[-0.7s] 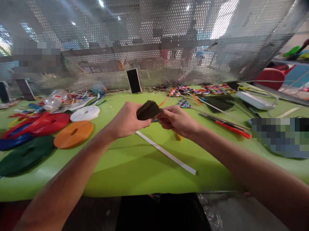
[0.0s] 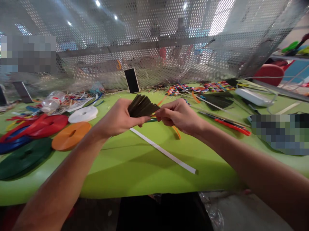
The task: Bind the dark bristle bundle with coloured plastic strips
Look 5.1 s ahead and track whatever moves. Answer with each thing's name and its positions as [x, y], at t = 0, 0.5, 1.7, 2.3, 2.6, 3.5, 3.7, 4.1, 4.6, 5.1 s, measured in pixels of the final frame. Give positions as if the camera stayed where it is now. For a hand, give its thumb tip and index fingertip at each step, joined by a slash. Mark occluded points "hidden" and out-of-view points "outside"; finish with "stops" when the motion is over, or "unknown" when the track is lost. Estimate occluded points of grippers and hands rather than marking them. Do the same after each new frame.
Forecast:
dark bristle bundle: [142, 108] [135, 112] [150, 108] [151, 122] [156, 123] [154, 128] [154, 131] [150, 133] [151, 134] [153, 133]
left hand: [151, 120]/[147, 117] [150, 116]/[143, 118] [151, 109]/[155, 108] [152, 114]/[156, 115] [158, 117]/[160, 120] [161, 120]/[159, 124] [161, 122]/[160, 126] [158, 123]/[155, 126] [157, 126]/[156, 126] [159, 129]/[157, 129]
right hand: [156, 113]/[161, 121] [147, 120]/[154, 129] [157, 108]/[153, 111] [160, 109]/[158, 115] [165, 114]/[165, 118] [163, 118]/[162, 122] [164, 119]/[164, 121] [161, 117]/[164, 119] [161, 114]/[163, 117] [157, 114]/[160, 118]

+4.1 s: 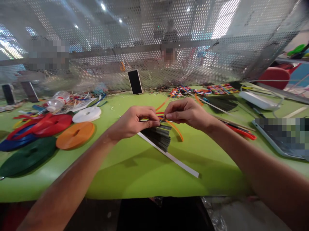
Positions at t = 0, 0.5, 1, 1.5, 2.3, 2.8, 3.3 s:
dark bristle bundle: [154, 135] [154, 135] [156, 135] [155, 130] [157, 137] [151, 138] [161, 144]
thin tan strand: hidden hidden [161, 121] [161, 114] [159, 117] [203, 108] hidden
left hand: [161, 124]/[158, 127] [160, 128]/[159, 127] [162, 131]/[161, 130] [158, 126]/[157, 123] [162, 129]/[156, 129] [156, 132]/[156, 132] [166, 143]/[165, 141]
right hand: [165, 119]/[167, 121] [165, 115]/[166, 119] [161, 116]/[163, 120] [162, 110]/[164, 114] [159, 118]/[161, 120] [201, 105]/[204, 112] unknown

